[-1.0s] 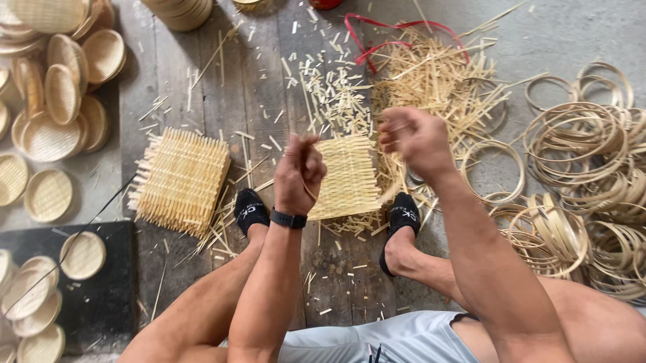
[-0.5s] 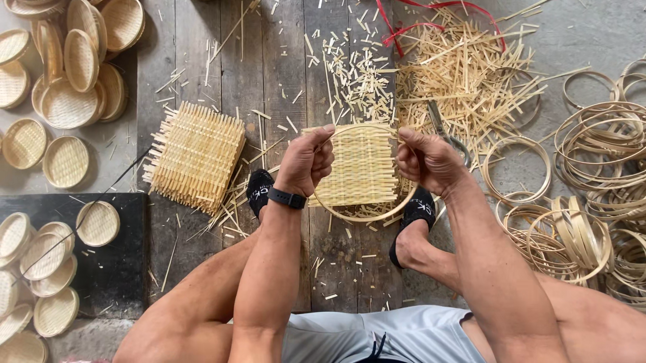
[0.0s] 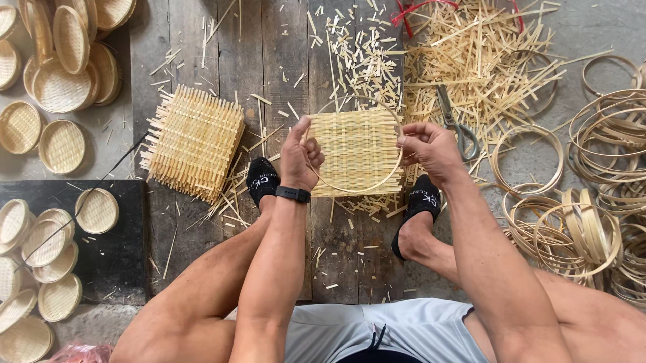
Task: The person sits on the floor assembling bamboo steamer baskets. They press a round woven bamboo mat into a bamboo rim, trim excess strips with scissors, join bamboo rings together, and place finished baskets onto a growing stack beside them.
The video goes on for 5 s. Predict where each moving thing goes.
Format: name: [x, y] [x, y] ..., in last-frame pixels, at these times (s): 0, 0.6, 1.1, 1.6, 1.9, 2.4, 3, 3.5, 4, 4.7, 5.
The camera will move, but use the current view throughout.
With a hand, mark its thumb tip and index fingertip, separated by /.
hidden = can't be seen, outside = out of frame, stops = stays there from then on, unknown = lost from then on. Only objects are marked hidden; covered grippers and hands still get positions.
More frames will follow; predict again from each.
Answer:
thin bamboo ring: [352, 144] [353, 161] [349, 159] [353, 161] [354, 160] [351, 163] [364, 162] [356, 169] [355, 168] [358, 139] hidden
square woven bamboo mat: [354, 152] [354, 152] [354, 152] [354, 152] [354, 152] [349, 152] [361, 147] [354, 154] [354, 157] [370, 138] [357, 164]
left hand: [305, 124]/[310, 128] [319, 158]/[315, 155] [315, 161]/[310, 159] [319, 164]/[313, 161] [319, 163]/[315, 164] [326, 154]/[320, 152] [348, 131]/[348, 129] [344, 134]/[344, 138] [344, 129]/[341, 143] [359, 157]/[357, 147] [349, 202]/[347, 183]
right hand: [401, 137]/[401, 136] [387, 154]/[389, 146] [384, 151]/[386, 146] [386, 152]/[389, 147] [388, 148]/[390, 144] [359, 174]/[360, 139] [345, 192]/[341, 165] [357, 133]/[359, 137] [356, 126]/[363, 147] [504, 123]/[517, 127] [455, 160]/[460, 157]

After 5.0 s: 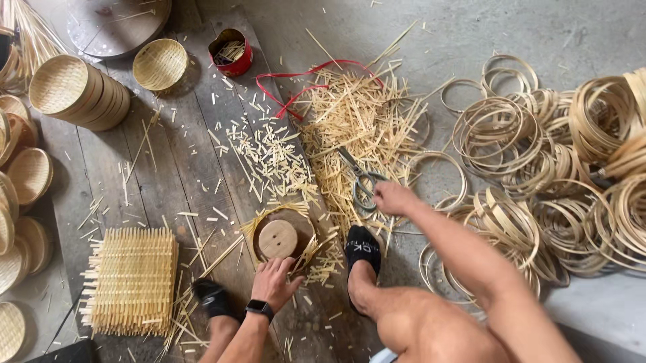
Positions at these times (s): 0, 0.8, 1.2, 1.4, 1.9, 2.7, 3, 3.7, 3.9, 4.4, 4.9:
square woven bamboo mat: [282, 238] [294, 230] [293, 235] [294, 235] [298, 235] [299, 233] [299, 234] [291, 235] [292, 234] [291, 234] [288, 239]
round wooden mold: [282, 237] [293, 231] [293, 236] [295, 237] [300, 236] [300, 234] [301, 235] [293, 236] [295, 236] [294, 238] [291, 241]
large metal scissors: [361, 177] [374, 216] [335, 214] [331, 210] [334, 213] [346, 215] [339, 213] [339, 214] [331, 213] [331, 216] [335, 216]
left hand: [297, 272]/[289, 255] [309, 245]/[297, 212] [318, 244]/[279, 218] [318, 245]/[280, 218] [321, 248]/[285, 217] [319, 244]/[285, 215] [317, 252]/[294, 213] [320, 243]/[281, 219] [317, 245]/[289, 216] [309, 257]/[302, 221] [306, 262]/[297, 225]
right hand: [374, 197]/[378, 194] [367, 231]/[380, 227] [344, 227]/[355, 208] [338, 225]/[353, 204] [342, 227]/[354, 208] [359, 218]/[372, 214] [352, 214]/[363, 210] [353, 213]/[361, 207] [349, 216]/[352, 207] [346, 218]/[355, 212] [351, 217]/[359, 212]

